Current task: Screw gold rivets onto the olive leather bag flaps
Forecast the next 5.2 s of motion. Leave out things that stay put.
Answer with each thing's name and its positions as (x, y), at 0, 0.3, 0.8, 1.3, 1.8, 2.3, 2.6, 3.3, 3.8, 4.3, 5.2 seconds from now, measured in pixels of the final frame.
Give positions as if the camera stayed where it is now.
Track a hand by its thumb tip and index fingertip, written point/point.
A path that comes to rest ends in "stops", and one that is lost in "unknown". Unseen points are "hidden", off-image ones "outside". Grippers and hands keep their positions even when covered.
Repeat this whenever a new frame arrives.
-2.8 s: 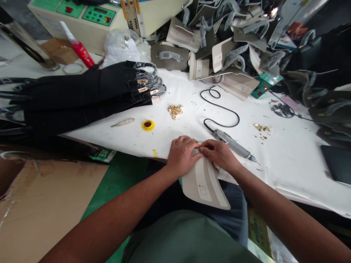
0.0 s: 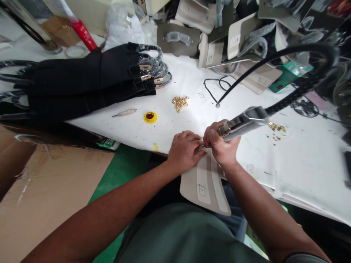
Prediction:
grey corded electric screwdriver: (239, 126) (233, 122) (235, 137) (239, 141) stops
olive leather bag flap with wrapped handle: (204, 183) (204, 177) (215, 176) (204, 190) (180, 195) (158, 179) (158, 176) (159, 181) (188, 183) (200, 193) (210, 203)
small gold rivet fitting: hidden hidden hidden hidden hidden hidden hidden (183, 136) (198, 180) (210, 186) hidden
left hand: (206, 151)/(205, 146) (205, 153)/(205, 145) (205, 153)/(204, 141) (177, 172)/(168, 156) (181, 203)/(178, 174) (157, 173)/(164, 165) (157, 169)/(164, 163) (159, 178)/(164, 169) (195, 195)/(195, 179) (204, 204)/(207, 181) (213, 168)/(203, 142)
right hand: (207, 129)/(212, 137) (212, 127)/(214, 136) (235, 142)/(238, 133) (247, 210)/(229, 191) (190, 193)/(179, 181) (176, 111)/(179, 115) (179, 116)/(179, 115) (179, 137)/(181, 140) (202, 184)/(196, 184) (207, 207)/(207, 188) (224, 172)/(215, 173)

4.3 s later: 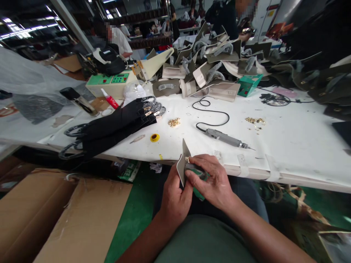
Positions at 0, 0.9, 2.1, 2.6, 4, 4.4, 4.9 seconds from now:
olive leather bag flap with wrapped handle: (184, 167) (201, 183) (198, 179) (198, 174) (200, 168) stops
left hand: (190, 176)/(189, 160) (198, 156)/(189, 142) (199, 153)/(202, 148) stops
right hand: (187, 171)/(186, 161) (203, 155)/(201, 160) (203, 152)/(205, 154) (229, 137)/(228, 138) (264, 126)/(263, 127) (269, 126)/(267, 127) (269, 123)/(266, 125)

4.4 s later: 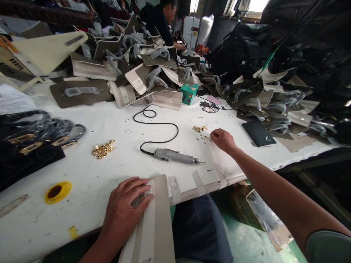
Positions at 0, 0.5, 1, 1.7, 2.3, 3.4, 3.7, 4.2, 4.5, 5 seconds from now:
olive leather bag flap with wrapped handle: (154, 223) (153, 222) (154, 217) (154, 213) (153, 216) stops
right hand: (213, 136)/(211, 138) (212, 134)/(210, 135) (218, 137)/(216, 136) (216, 128)/(215, 130) (214, 137)/(213, 136) (214, 138)/(213, 139) (215, 139)/(215, 138) (218, 135)/(216, 136) (216, 137)/(214, 137) (216, 138)/(216, 140)

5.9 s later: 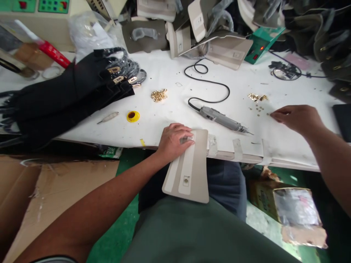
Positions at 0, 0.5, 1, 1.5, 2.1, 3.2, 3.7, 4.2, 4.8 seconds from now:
grey corded electric screwdriver: (222, 120) (222, 120) (222, 120) (222, 120) (222, 120) (229, 103) (218, 108) (209, 111) (198, 118)
olive leather bag flap with wrapped handle: (189, 167) (190, 168) (188, 173) (189, 174) (189, 173) (188, 172) (189, 175) (188, 175) (187, 172)
right hand: (272, 116)/(274, 117) (276, 110)/(276, 111) (191, 138)/(191, 141) (190, 137)/(193, 139) (190, 136)/(193, 140) (206, 106)/(210, 115) (188, 115)/(197, 124) (181, 123)/(189, 130) (176, 128)/(185, 134)

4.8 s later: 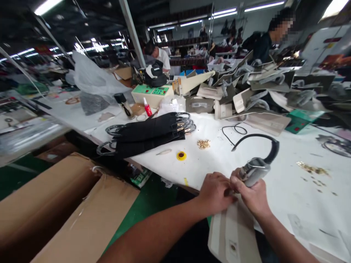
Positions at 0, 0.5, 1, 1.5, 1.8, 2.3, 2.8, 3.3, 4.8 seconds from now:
grey corded electric screwdriver: (251, 174) (255, 163) (268, 182) (303, 197) stops
olive leather bag flap with wrapped handle: (233, 232) (233, 227) (245, 229) (283, 211) (272, 220) (255, 186) (250, 192) (254, 197) (257, 216)
small gold rivet fitting: hidden hidden hidden (315, 227) (290, 228) (277, 211) (260, 203) hidden hidden
left hand: (239, 200)/(237, 190) (240, 202)/(236, 184) (251, 204)/(247, 194) (258, 182)/(268, 189) (284, 224)/(283, 210) (271, 220)/(260, 194) (251, 204)/(242, 193) (256, 206)/(253, 204) (264, 217)/(260, 202)
right hand: (230, 177)/(237, 185) (250, 171)/(253, 169) (271, 197)/(267, 183) (348, 250)/(345, 231) (327, 249)/(324, 235) (282, 220)/(286, 213) (267, 213)/(263, 207) (273, 224)/(267, 215) (279, 218)/(279, 211)

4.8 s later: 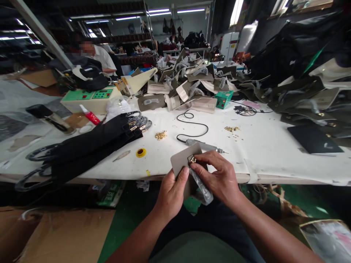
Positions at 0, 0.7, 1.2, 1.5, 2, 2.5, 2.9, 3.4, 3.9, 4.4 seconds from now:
olive leather bag flap with wrapped handle: (191, 172) (194, 182) (190, 191) (196, 188) (206, 172) outside hidden hidden hidden hidden
olive leather bag flap with wrapped handle: (202, 104) (202, 104) (202, 104) (202, 104) (202, 104) (202, 104) (202, 104) (204, 105) (207, 107) (164, 182)
left hand: (187, 169)/(190, 162) (188, 170)/(195, 167) (192, 171)/(194, 179) (192, 167)/(197, 165) (197, 155)/(195, 155) (195, 154)/(193, 162) (194, 154)/(193, 164) unknown
right hand: (193, 165)/(194, 161) (197, 170)/(190, 170) (199, 173)/(195, 176) (200, 165)/(198, 158) (225, 188)/(211, 185) outside (228, 126)/(227, 127) unknown

